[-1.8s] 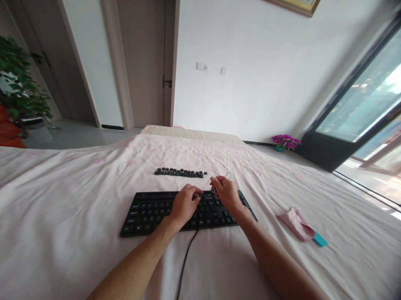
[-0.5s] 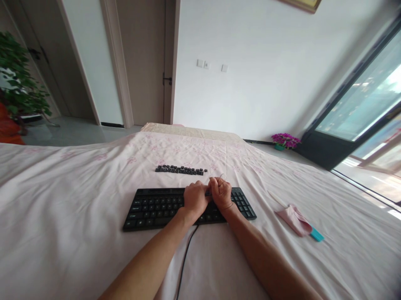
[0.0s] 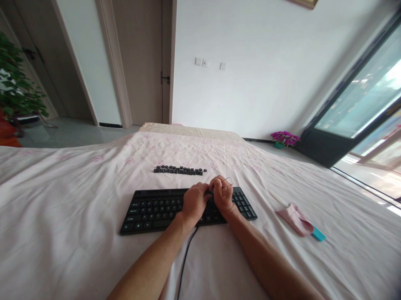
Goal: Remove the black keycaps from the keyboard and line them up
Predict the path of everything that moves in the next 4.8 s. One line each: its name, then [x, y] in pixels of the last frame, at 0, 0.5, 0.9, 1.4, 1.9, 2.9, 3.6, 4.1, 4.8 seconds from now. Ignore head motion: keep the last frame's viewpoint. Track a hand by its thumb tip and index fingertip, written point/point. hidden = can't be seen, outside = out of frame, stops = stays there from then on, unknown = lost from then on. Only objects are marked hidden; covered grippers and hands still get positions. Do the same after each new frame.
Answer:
wire keycap puller: [218, 185] [210, 185] hidden hidden hidden [144, 187] [136, 188] [138, 192] [142, 187]
wide black keycap: hidden [204, 186] [207, 175] [207, 173] [208, 173] [201, 172] stops
left hand: [210, 194]/[211, 192] [202, 190]/[200, 175] [179, 186]/[183, 179] [140, 180]/[145, 181] [142, 182]/[147, 183] [133, 190]/[142, 187] [132, 203]/[133, 202] [137, 203]/[139, 200] [134, 196]/[138, 186]
right hand: [216, 180]/[211, 191] [205, 183]/[203, 183] [212, 176]/[213, 178] [212, 172]/[211, 173] [212, 171]/[212, 173] [140, 187]/[143, 186] [127, 197]/[129, 198] [130, 197]/[133, 197] [136, 191]/[134, 190]

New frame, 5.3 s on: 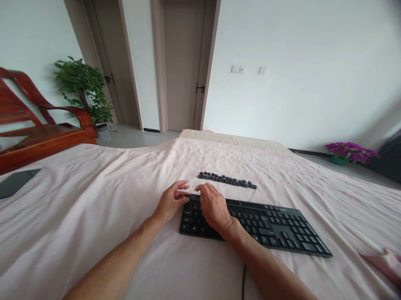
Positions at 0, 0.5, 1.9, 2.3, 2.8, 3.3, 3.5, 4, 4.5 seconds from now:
wire keycap puller: [199, 194] [198, 194] hidden [212, 184] [203, 194] [194, 201] [193, 200] [205, 201] [203, 208]
medium black keycap: [190, 196] [190, 195] [198, 179] stops
left hand: [189, 199]/[187, 183] [191, 198]/[188, 181] [186, 194]/[190, 190] [188, 195]/[193, 193] [194, 200]/[196, 200] [190, 210]/[196, 207] [196, 210]/[198, 205] [200, 207]/[198, 210] [198, 203]/[197, 193]
right hand: [202, 193]/[194, 190] [196, 198]/[198, 199] [205, 174]/[206, 179] [209, 175]/[202, 183] [195, 197]/[193, 202] [184, 206]/[185, 210] [186, 201]/[185, 206] [200, 195]/[198, 208] [196, 204]/[191, 199]

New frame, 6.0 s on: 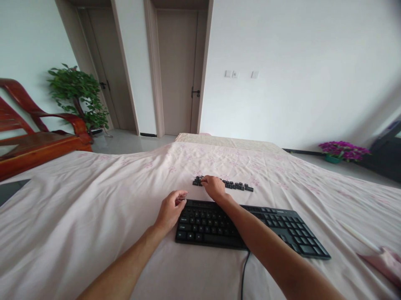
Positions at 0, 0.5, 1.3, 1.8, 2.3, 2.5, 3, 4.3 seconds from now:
wire keycap puller: hidden [213, 186] [200, 200] [199, 206] [210, 210] [203, 204] [200, 201] hidden
small black keycap: hidden hidden hidden hidden hidden [196, 205] [193, 205] [204, 184]
left hand: [185, 200]/[188, 193] [188, 202]/[193, 201] [194, 214]/[198, 212] [199, 217]/[198, 216] [196, 212]/[197, 204] [194, 210]/[194, 194] [193, 208]/[191, 190] [187, 204]/[191, 194]
right hand: [204, 183]/[203, 182] [207, 180]/[203, 189] [193, 205]/[192, 211] [197, 205]/[195, 213] [204, 206]/[198, 210] [206, 200]/[198, 196] [196, 204]/[196, 204] [208, 177]/[209, 184]

